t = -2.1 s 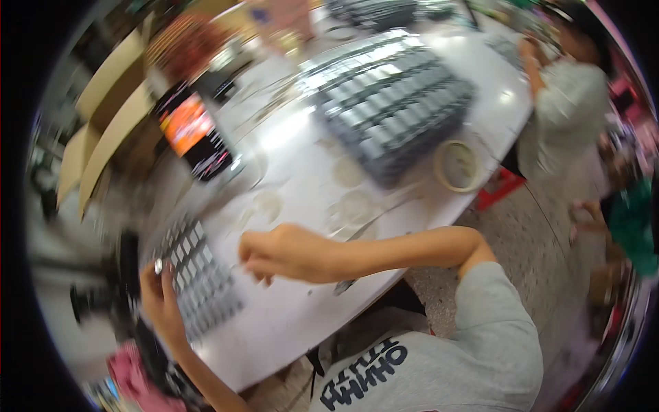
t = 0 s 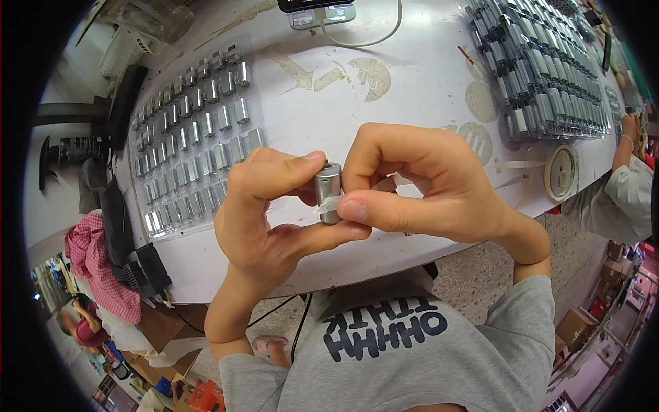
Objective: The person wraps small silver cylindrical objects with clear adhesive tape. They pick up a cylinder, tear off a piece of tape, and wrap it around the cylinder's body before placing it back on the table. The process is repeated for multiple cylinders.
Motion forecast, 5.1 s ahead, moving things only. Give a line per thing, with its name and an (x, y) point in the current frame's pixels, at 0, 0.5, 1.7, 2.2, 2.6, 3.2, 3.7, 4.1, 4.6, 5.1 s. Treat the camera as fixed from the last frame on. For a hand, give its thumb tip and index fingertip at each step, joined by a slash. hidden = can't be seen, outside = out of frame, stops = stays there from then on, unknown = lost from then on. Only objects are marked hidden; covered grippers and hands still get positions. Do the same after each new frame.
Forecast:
small silver cylindrical motor: (328, 193) (344, 178) (374, 152) (357, 179) (344, 178) (341, 193) (351, 173) (342, 174) (335, 171) (346, 219)
roll of adhesive tape: (561, 172) (561, 172) (561, 172) (561, 172) (561, 172) (561, 172) (561, 172) (561, 172) (561, 172) (539, 187)
left hand: (368, 231)/(320, 159) (358, 211)/(340, 162) (362, 189)/(360, 112) (350, 196)/(347, 143) (341, 200)/(328, 143) (359, 228)/(321, 146) (374, 234)/(341, 115) (352, 203)/(338, 136) (346, 197)/(329, 134) (370, 277)/(331, 164)
right hand: (352, 215)/(361, 207) (343, 203)/(365, 190) (357, 160)/(370, 154) (360, 180)/(374, 178) (376, 187)/(385, 181) (369, 193)/(375, 182) (368, 187)/(363, 192) (359, 179)/(372, 181) (380, 182)/(389, 177) (360, 217)/(344, 213)

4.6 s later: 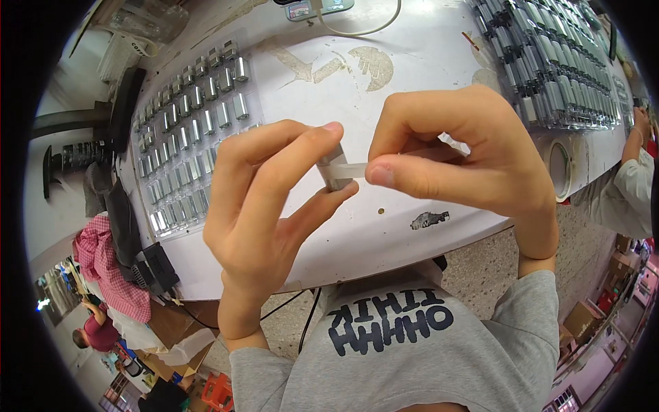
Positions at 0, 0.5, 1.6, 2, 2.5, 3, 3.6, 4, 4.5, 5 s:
small silver cylindrical motor: (335, 167) (346, 219) (328, 171) (330, 193) (331, 154) (327, 144) (324, 159) (141, 144) (149, 136) (151, 129)
roll of adhesive tape: (557, 170) (559, 183) (555, 171) (555, 171) (555, 171) (555, 171) (531, 179) (536, 173) stops
left hand: (347, 193)/(326, 129) (371, 277)/(325, 162) (338, 198)/(312, 136) (351, 265)/(291, 151) (334, 201)/(283, 94) (339, 175)/(319, 112) (323, 160)/(353, 144) (149, 146)/(137, 128) (148, 140)/(144, 129) (153, 126)/(149, 114)
right hand: (381, 177)/(391, 172) (358, 217)/(343, 212) (377, 170)/(388, 165) (366, 190)/(378, 181) (358, 168)/(355, 160) (356, 165)/(363, 156) (371, 193)/(359, 202) (388, 142)/(381, 135) (379, 131)/(373, 126) (376, 132)/(371, 126)

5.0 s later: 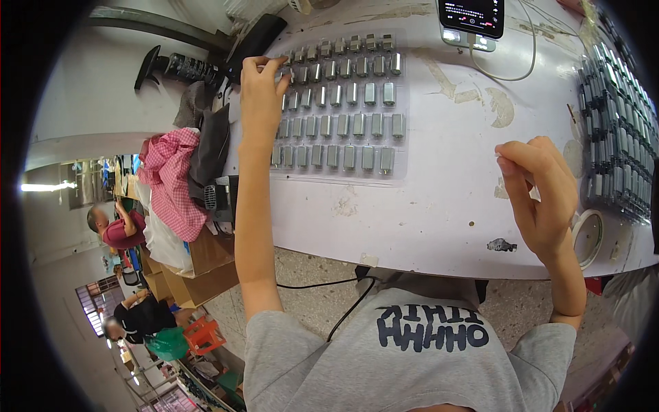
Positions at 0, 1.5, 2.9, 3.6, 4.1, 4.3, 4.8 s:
small silver cylindrical motor: (301, 74) (485, 145) (485, 175) (485, 172) (486, 169) (488, 176) (491, 160)
left hand: (286, 73)/(284, 62) (482, 172)/(485, 116) (493, 207)/(484, 128) (484, 195)/(495, 136) (492, 197)/(476, 128) (490, 208)/(473, 135) (489, 183)/(486, 119)
right hand: (502, 160)/(507, 154) (501, 169)/(498, 171) (504, 182)/(504, 178) (497, 176)/(501, 178) (506, 189)/(506, 188) (502, 195)/(503, 196) (498, 165)/(490, 160)

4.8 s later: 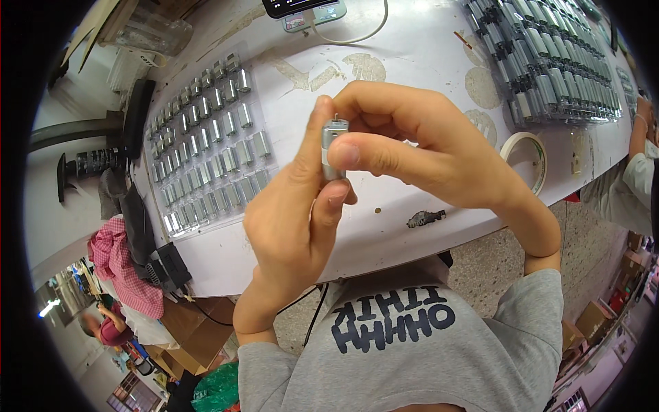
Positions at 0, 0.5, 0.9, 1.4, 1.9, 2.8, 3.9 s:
small silver cylindrical motor: (335, 149) (333, 166) (331, 170) (322, 173) (328, 149) (325, 167) (363, 159)
roll of adhesive tape: (522, 165) (508, 162) stops
left hand: (344, 177)/(315, 104) (353, 190)/(323, 132) (348, 193)/(318, 137) (338, 213)/(273, 128) (343, 181)/(311, 116) (351, 201)/(295, 139) (383, 184)/(326, 132)
right hand: (336, 156)/(341, 148) (360, 155)/(377, 171) (364, 174)/(380, 173) (344, 187)/(376, 175) (341, 160)/(370, 145) (354, 170)/(370, 169) (369, 156)/(369, 153)

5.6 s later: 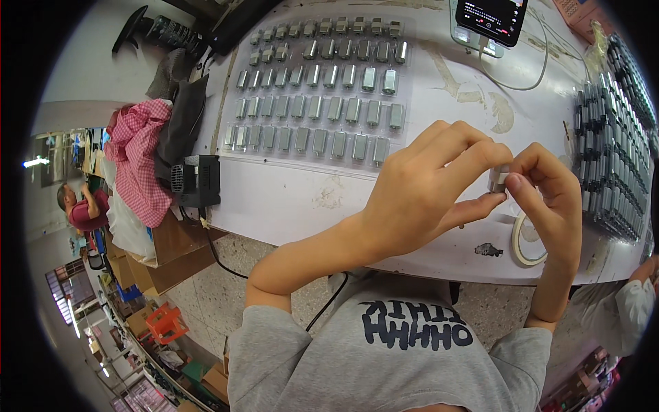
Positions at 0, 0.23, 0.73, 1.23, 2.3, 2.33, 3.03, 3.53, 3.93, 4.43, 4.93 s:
small silver cylindrical motor: (499, 178) (502, 177) (496, 177) (488, 176) (492, 167) (490, 167) (483, 171) (488, 173) (491, 172) (476, 180) (409, 116)
roll of adhesive tape: (532, 238) (532, 238) (532, 238) (512, 225) (495, 243) (495, 243) (506, 230) (504, 227) (519, 237) (538, 239) (562, 243)
left hand: (486, 193)/(501, 159) (488, 195)/(504, 161) (479, 193)/(497, 147) (477, 198)/(493, 148) (480, 200)/(491, 141) (479, 201)/(493, 146) (479, 198)/(485, 142) (481, 191)/(503, 138) (494, 187)/(499, 157) (469, 195)/(486, 182) (410, 114)/(427, 96)
right hand: (509, 177)/(514, 184) (512, 179)/(517, 184) (512, 187)/(512, 186) (517, 198)/(519, 201) (490, 183)/(492, 177) (487, 184)/(491, 178) (508, 191)/(509, 190) (494, 189)/(501, 187) (499, 192)/(504, 186) (474, 196)/(481, 191) (464, 195)/(479, 201)

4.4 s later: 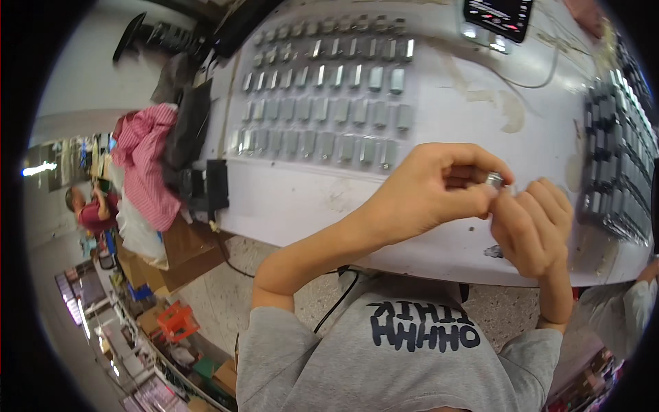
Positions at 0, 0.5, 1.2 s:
small silver cylindrical motor: (493, 183) (423, 117) (264, 57)
roll of adhesive tape: (558, 240) (577, 246) (577, 246)
left hand: (487, 199)/(503, 185) (425, 115)/(441, 95) (272, 57)/(268, 41)
right hand: (491, 200)/(499, 196) (482, 201)/(497, 206) (503, 178)/(516, 181)

